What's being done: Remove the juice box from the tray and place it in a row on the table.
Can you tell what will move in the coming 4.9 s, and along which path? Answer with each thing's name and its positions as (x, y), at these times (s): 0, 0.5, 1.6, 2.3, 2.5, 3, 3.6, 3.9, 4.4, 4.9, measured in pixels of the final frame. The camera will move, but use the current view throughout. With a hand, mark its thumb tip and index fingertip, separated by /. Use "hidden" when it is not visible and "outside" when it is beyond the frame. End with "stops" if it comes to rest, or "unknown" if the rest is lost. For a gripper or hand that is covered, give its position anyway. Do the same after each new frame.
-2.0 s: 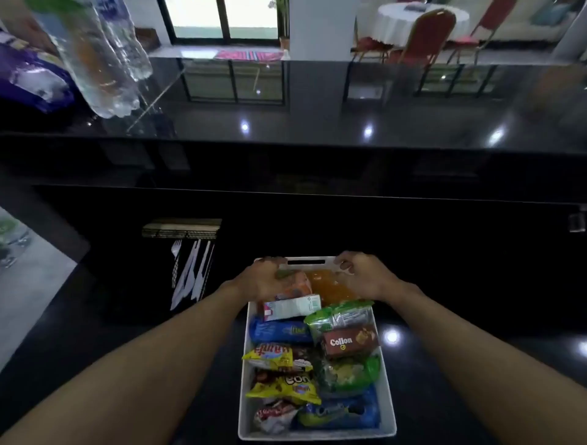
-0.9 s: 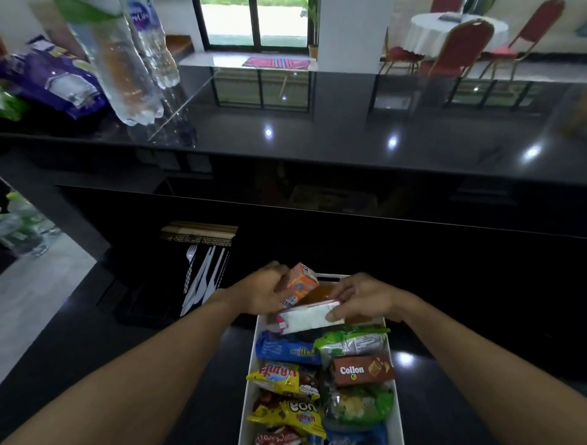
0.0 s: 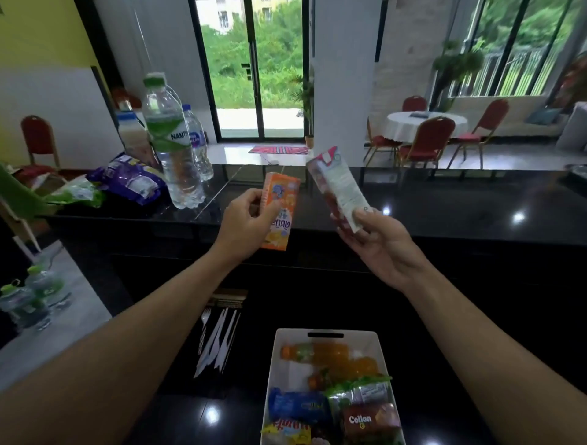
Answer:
orange juice carton: (279, 211) (297, 175) (285, 161) (288, 190) (291, 191) (283, 173) (275, 170) (267, 161) (248, 149) (247, 150)
white and red juice carton: (339, 190) (356, 170) (337, 178) (338, 176) (337, 177) (338, 177) (316, 171) (302, 163) (281, 150) (277, 149)
left hand: (278, 203)/(277, 202) (299, 172)/(290, 167) (295, 171)/(273, 152) (286, 194)/(272, 161) (290, 202)/(278, 190) (290, 180)/(272, 173) (282, 183)/(264, 169) (272, 173)/(257, 161) (253, 159)/(241, 147) (253, 161)/(241, 152)
right hand: (353, 213)/(341, 206) (333, 195)/(348, 177) (328, 206)/(341, 178) (328, 205)/(342, 180) (328, 205)/(342, 180) (329, 205)/(342, 180) (303, 202)/(324, 180) (292, 191)/(309, 170) (273, 174)/(286, 158) (269, 173)/(281, 157)

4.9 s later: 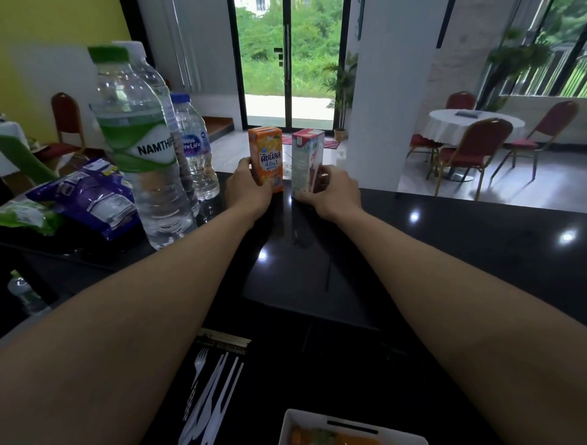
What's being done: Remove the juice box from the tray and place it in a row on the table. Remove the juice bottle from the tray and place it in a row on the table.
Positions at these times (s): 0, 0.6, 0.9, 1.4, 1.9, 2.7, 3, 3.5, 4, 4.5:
orange juice bottle: (323, 439) (323, 439) (323, 439) (323, 439) (323, 439) outside outside outside (273, 421) (259, 248)
orange juice bottle: outside outside outside outside outside outside outside outside (326, 415) (330, 234)
left hand: (273, 177)/(258, 162) (282, 206)/(263, 183) (290, 238)/(284, 216) (318, 390)/(302, 391) (330, 439)/(326, 409) outside/(324, 419) outside/(328, 431) outside/(312, 431) (284, 383)/(272, 363) (277, 179)/(262, 172)
right hand: (294, 196)/(312, 174) (306, 216)/(329, 184) (320, 252)/(339, 207) (342, 427)/(345, 392) outside/(375, 444) outside outside outside outside/(330, 391) (311, 273)/(335, 220)

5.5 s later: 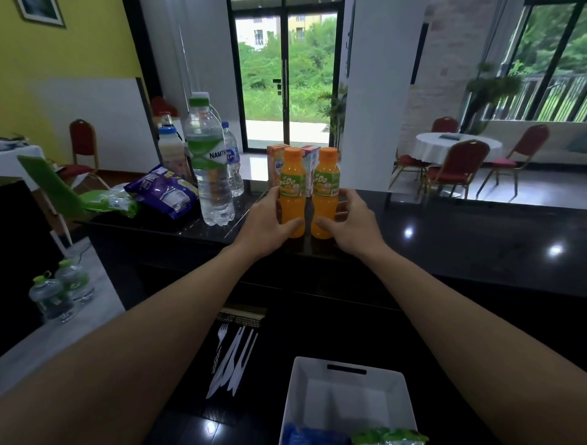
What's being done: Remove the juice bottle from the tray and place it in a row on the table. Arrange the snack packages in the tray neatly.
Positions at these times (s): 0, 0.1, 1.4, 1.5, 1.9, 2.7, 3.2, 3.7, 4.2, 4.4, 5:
orange juice bottle: (293, 193) (289, 189) (278, 168) (279, 168) (279, 168) (280, 177) stops
orange juice bottle: (325, 193) (324, 191) (308, 169) (307, 169) (308, 169) (307, 180) stops
small blue snack pack: (314, 436) (314, 436) (314, 436) (314, 436) (314, 436) (314, 436) (314, 436) (314, 436) (314, 436) outside (331, 420)
green and silver snack bag: (389, 438) (389, 438) (389, 438) (389, 438) (389, 438) (389, 438) (389, 438) (389, 438) outside (374, 442) (372, 413)
brown Collon box: outside outside outside outside outside outside outside outside outside outside (382, 444)
left hand: (303, 220)/(290, 190) (300, 213)/(287, 188) (287, 197)/(277, 187) (286, 196)/(278, 187) (287, 195)/(278, 186) (292, 203)/(282, 189) (292, 238)/(289, 223) (310, 311)/(307, 307) (335, 438)/(334, 399) outside/(330, 441) outside/(330, 409)
right hand: (315, 216)/(329, 191) (314, 214)/(328, 190) (299, 200)/(309, 187) (300, 199)/(310, 188) (302, 202)/(311, 188) (305, 211)/(312, 199) (305, 245)/(312, 221) (327, 335)/(334, 311) outside/(376, 410) outside/(376, 421) outside/(375, 395)

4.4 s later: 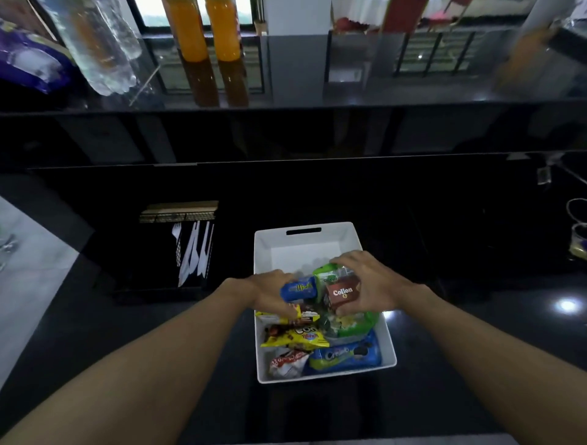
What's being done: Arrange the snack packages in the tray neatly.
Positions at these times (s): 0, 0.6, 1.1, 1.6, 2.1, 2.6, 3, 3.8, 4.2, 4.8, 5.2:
small blue snack pack: (297, 290) (296, 270) (292, 246) (290, 238) (293, 236) (289, 236) (281, 237) stops
green and silver snack bag: (332, 273) (329, 255) (322, 230) (318, 225) (320, 227) (329, 226) (333, 226) stops
brown Collon box: (344, 292) (339, 271) (334, 247) (331, 242) (332, 246) (336, 249) (340, 250) stops
yellow and brown snack bag: (289, 315) (299, 288) (295, 258) (293, 249) (295, 251) (298, 251) (301, 254) (291, 248) stops
yellow and brown snack bag: (294, 337) (294, 337) (294, 337) (294, 337) (294, 337) (294, 337) (294, 337) (294, 337) (298, 285) (290, 275) (290, 275)
green snack bag: (349, 324) (349, 324) (349, 324) (349, 324) (349, 324) (349, 324) (349, 324) (336, 311) (330, 284) stops
blue Cream-O cookie pack: (344, 355) (344, 355) (344, 355) (344, 355) (344, 355) (344, 355) (344, 355) (340, 342) (332, 309) stops
left hand: (297, 315)/(297, 283) (289, 294)/(294, 262) (283, 259)/(293, 234) (281, 254)/(284, 225) (280, 253)/(281, 238) (283, 252)/(287, 245) (292, 271)/(290, 264) (294, 298)/(291, 251) (305, 311)/(296, 264) (274, 269)/(285, 252) (274, 272)/(279, 272)
right hand: (338, 312)/(332, 258) (337, 284)/(330, 241) (332, 256)/(325, 218) (328, 255)/(324, 210) (327, 260)/(326, 214) (337, 268)/(339, 244) (335, 280)/(332, 270) (352, 345)/(330, 297) (339, 304)/(326, 262) (341, 281)/(332, 261) (336, 302)/(332, 287)

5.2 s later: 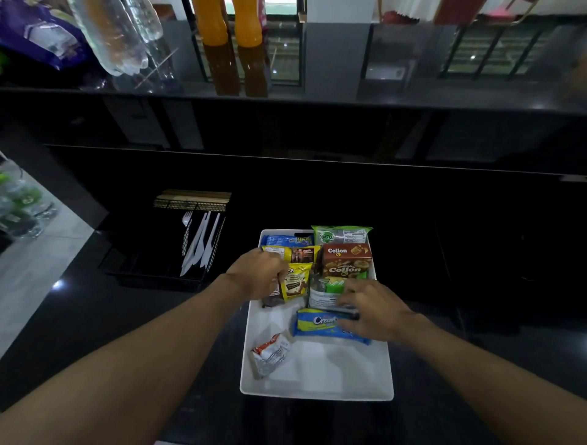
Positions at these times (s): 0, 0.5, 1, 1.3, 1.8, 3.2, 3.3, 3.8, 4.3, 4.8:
white and red Choco Pie packet: (271, 354) (271, 354) (269, 359) (277, 358) (284, 353) (283, 303) stops
left hand: (274, 277)/(279, 277) (279, 291)/(282, 280) (285, 337)/(276, 310) (272, 314)/(264, 315) (291, 341)/(277, 326) (282, 301)/(283, 284) (282, 299)/(283, 283) (282, 306)/(284, 286) stops
right hand: (336, 318)/(334, 300) (336, 328)/(335, 308) (342, 312)/(337, 302) (341, 308)/(339, 300) (341, 307)/(336, 297) (340, 319)/(336, 299) (340, 320)/(339, 306) (339, 323)/(339, 306) (340, 317)/(343, 313) (340, 321)/(341, 306)

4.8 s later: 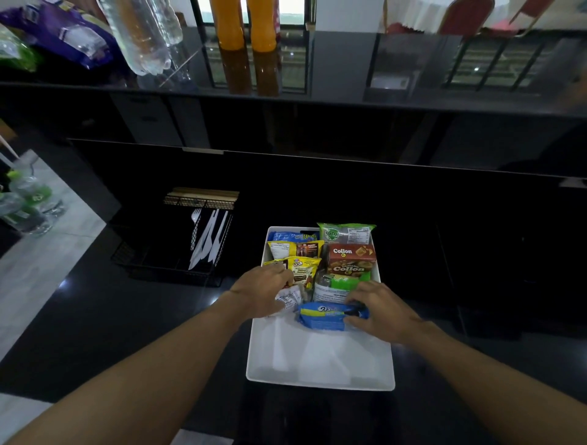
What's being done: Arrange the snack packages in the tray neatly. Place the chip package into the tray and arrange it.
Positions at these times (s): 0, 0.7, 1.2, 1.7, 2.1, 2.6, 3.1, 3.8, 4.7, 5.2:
light green chip bag: (16, 52) (16, 52) (16, 52) (16, 52) (16, 52) (16, 52) (16, 52) (35, 49) outside (34, 143)
purple chip bag: (68, 35) (68, 35) (68, 35) (68, 35) (68, 35) (68, 35) (68, 35) (55, 29) outside (78, 155)
left hand: (285, 298)/(290, 278) (285, 261)/(283, 244) (250, 222)/(245, 197) (157, 178)/(152, 150) (98, 131)/(86, 101) (33, 83)/(6, 53) outside (10, 45)/outside outside (37, 162)/outside
right hand: (343, 315)/(344, 301) (322, 277)/(326, 250) (274, 237)/(284, 201) (184, 193)/(207, 148) (129, 142)/(151, 95) (73, 107)/(77, 53) (14, 61)/(18, 4) (59, 58)/outside outside (32, 200)/(55, 118)

